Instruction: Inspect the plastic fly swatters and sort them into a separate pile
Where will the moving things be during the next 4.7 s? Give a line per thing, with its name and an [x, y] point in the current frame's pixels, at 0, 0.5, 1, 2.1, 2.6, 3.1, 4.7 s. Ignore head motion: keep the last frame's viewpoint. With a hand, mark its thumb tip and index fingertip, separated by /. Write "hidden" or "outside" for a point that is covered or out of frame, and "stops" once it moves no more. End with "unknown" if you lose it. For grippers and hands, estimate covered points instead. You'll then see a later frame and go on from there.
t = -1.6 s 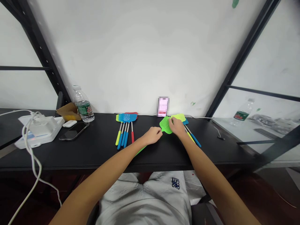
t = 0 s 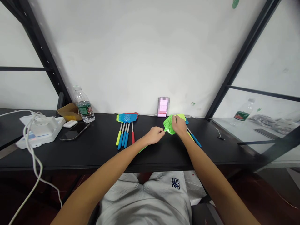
green fly swatter head: [169, 124] [171, 123] [173, 122] [172, 123] [183, 120] [168, 126] [165, 132]
green fly swatter handle with metal rod: [144, 148] [145, 147] [146, 147] [152, 141] [144, 147] [143, 146] [154, 131]
left hand: [166, 132]/[161, 137] [167, 131]/[163, 137] [169, 131]/[165, 137] [167, 131]/[164, 138] [163, 127]/[160, 134] [158, 126]/[157, 132] [160, 128]/[158, 131]
right hand: [174, 116]/[173, 121] [177, 114]/[175, 119] [181, 114]/[177, 117] [178, 113]/[176, 119] [192, 113]/[187, 116] [170, 118]/[170, 123] [164, 116]/[169, 122]

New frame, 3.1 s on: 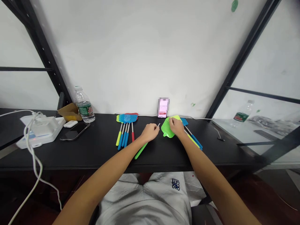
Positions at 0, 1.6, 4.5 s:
green fly swatter head: [168, 127] [166, 133] [166, 133]
green fly swatter handle with metal rod: [143, 147] [154, 131] [156, 129]
right hand: [170, 119]/[170, 124] [164, 117]/[169, 123] [173, 116]/[174, 121]

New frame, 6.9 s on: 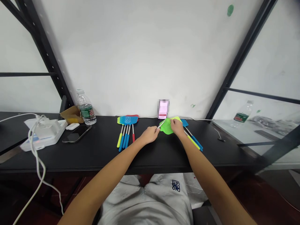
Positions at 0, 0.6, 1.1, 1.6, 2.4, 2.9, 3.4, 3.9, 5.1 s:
green fly swatter head: [167, 126] [176, 122] [176, 122] [176, 122] [174, 123] [173, 123] [171, 124] [170, 125] [173, 117]
right hand: [171, 119]/[171, 124] [183, 116]/[182, 121] [183, 116]/[182, 120] [183, 116]/[181, 121] [179, 117]/[179, 121] [176, 117]/[177, 121] [174, 119]/[176, 122] [173, 119]/[176, 122] [163, 120]/[168, 125]

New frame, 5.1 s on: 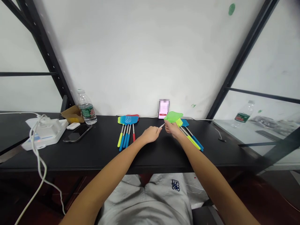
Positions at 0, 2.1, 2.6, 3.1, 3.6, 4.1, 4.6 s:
green fly swatter head: [173, 117] hidden [176, 114] [175, 110] [178, 110] [175, 110] [176, 114]
green fly swatter handle with metal rod: [158, 129] [160, 131] [158, 129] [159, 129] [162, 127] [162, 127] [172, 131]

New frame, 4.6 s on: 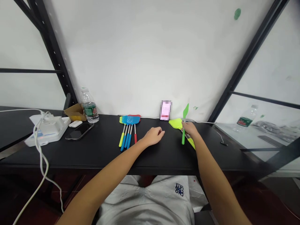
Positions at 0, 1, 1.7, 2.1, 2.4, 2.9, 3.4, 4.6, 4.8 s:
green fly swatter handle with metal rod: [175, 133] [190, 140] [194, 140] stops
red fly swatter head: [135, 116] [135, 116] [138, 116] [143, 116] [144, 109] [159, 106] [176, 119] [167, 121] [167, 120]
red fly swatter handle: [135, 139] [135, 139] [138, 144] [140, 143] [139, 143] [140, 144] [150, 136] [143, 153] [143, 153]
metal rod of red fly swatter: [135, 129] [135, 129] [138, 129] [141, 128] [142, 122] [152, 120] [163, 128] [155, 136] [155, 135]
left hand: [165, 131]/[162, 136] [155, 128]/[153, 128] [142, 129]/[139, 128] [143, 127]/[142, 126] [143, 122]/[141, 124] [152, 121]/[151, 123] [164, 130]/[160, 133] [162, 129]/[161, 134] [162, 128]/[160, 134]

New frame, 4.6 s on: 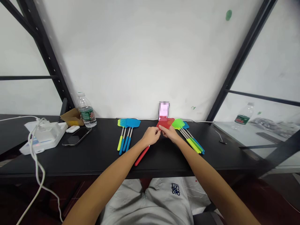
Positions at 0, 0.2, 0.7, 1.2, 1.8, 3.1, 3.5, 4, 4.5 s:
red fly swatter head: [165, 123] [165, 122] [165, 121] [168, 119] [164, 130] stops
red fly swatter handle: [142, 156] [142, 156] [141, 156] [142, 157] [143, 156] [151, 151] [155, 145] [156, 131] [151, 131]
metal rod of red fly swatter: [153, 138] [154, 138] [154, 137] [155, 138] [153, 135] [148, 129] [153, 123] [173, 121] [173, 124]
left hand: [160, 131]/[159, 136] [160, 130]/[158, 136] [161, 129]/[159, 135] [163, 129]/[162, 134] [158, 129]/[157, 134] [148, 121]/[150, 124] [153, 123]/[153, 125] [160, 130]/[159, 133] [153, 131]/[151, 132]
right hand: [160, 126]/[161, 129] [162, 124]/[163, 129] [169, 119]/[169, 123] [173, 117]/[170, 120] [165, 128]/[170, 128] [152, 140]/[152, 140] [155, 136]/[156, 136] [168, 119]/[167, 125] [170, 121]/[170, 126]

